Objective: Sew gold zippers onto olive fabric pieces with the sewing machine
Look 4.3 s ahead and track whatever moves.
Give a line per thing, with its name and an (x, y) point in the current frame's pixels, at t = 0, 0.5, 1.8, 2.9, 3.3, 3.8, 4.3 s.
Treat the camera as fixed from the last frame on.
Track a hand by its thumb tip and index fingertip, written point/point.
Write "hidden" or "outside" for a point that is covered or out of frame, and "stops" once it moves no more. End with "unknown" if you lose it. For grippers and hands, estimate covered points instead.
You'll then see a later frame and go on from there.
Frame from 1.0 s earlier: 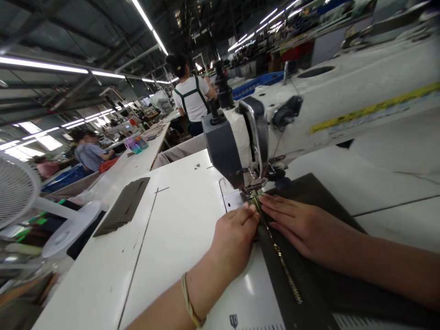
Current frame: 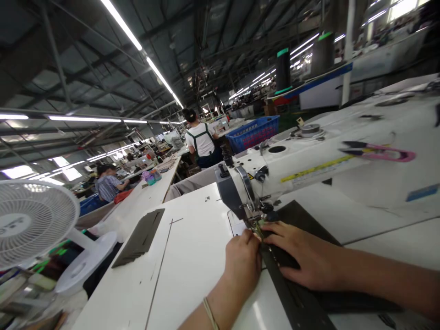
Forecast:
olive fabric panel with gold zipper: (313, 266) (310, 260) (298, 243) (302, 242) (300, 238) (292, 229) (289, 228)
left hand: (254, 249)/(261, 244) (263, 260)/(268, 252) (265, 272)/(273, 259) (274, 272)/(279, 268) (270, 269)/(276, 263) (263, 249)/(268, 248) (259, 251)/(267, 248)
right hand: (278, 262)/(261, 245) (279, 252)/(265, 246) (301, 284)/(278, 270) (284, 256)/(266, 244) (279, 249)/(264, 237) (270, 232)/(261, 230) (264, 226)/(268, 228)

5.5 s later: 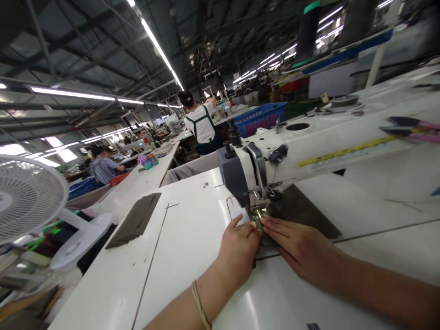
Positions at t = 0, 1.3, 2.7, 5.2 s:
olive fabric panel with gold zipper: (296, 218) (289, 209) (283, 205) (329, 251)
left hand: (256, 237)/(264, 236) (256, 234)/(259, 229) (255, 225)/(256, 227) (267, 246)/(267, 238)
right hand: (281, 240)/(261, 229) (275, 226)/(259, 222) (270, 216)/(258, 221) unknown

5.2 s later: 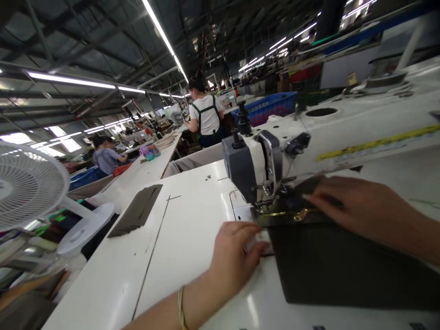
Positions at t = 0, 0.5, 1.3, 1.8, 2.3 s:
olive fabric panel with gold zipper: (340, 252) (329, 246) (321, 235) (314, 237) (321, 239)
left hand: (271, 243)/(271, 235) (259, 226)/(263, 227) (257, 217)/(258, 222) (257, 218)/(258, 223) (257, 219)/(259, 226)

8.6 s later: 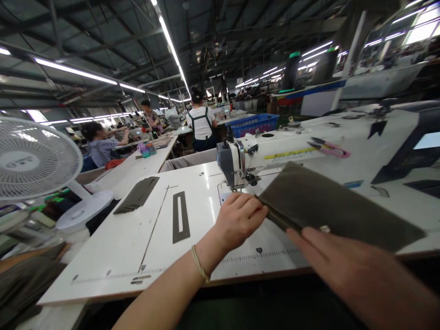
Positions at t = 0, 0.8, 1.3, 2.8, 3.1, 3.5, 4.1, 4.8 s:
olive fabric panel with gold zipper: (330, 211) (291, 229) (290, 229) (275, 226) (277, 229) (277, 230) (279, 236) (277, 223)
olive slotted fabric strip: (180, 216) (180, 216) (180, 216) (180, 215) (203, 254) (201, 248) (253, 240) (247, 233)
left hand: (262, 212)/(266, 212) (269, 256)/(246, 202) (270, 258)/(246, 202) (206, 231)/(186, 211) (190, 283)/(204, 253) (194, 240)/(204, 227) (243, 225)/(247, 218) (237, 220)/(245, 209)
right hand: (303, 262)/(278, 254) (270, 190)/(278, 194) (278, 191)/(280, 188) (263, 228)/(254, 210) (252, 218)/(244, 207) (252, 214)/(243, 204) (255, 225)/(242, 210) (252, 219)/(240, 205)

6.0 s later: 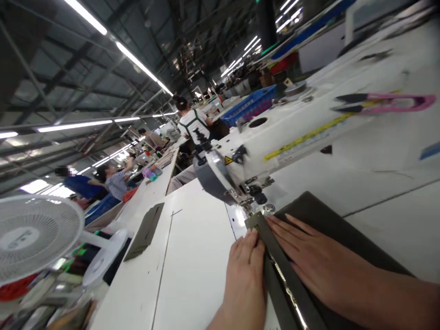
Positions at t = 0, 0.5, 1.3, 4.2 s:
olive fabric panel with gold zipper: (327, 266) (320, 262) (302, 235) (300, 219)
olive slotted fabric strip: (280, 273) (279, 274) (274, 248) (263, 229)
left hand: (259, 258)/(267, 243) (264, 257)/(266, 242) (261, 234)/(263, 225) (260, 237)/(260, 231)
right hand: (283, 258)/(259, 234) (287, 261)/(258, 238) (281, 236)/(253, 219) (293, 271)/(275, 269)

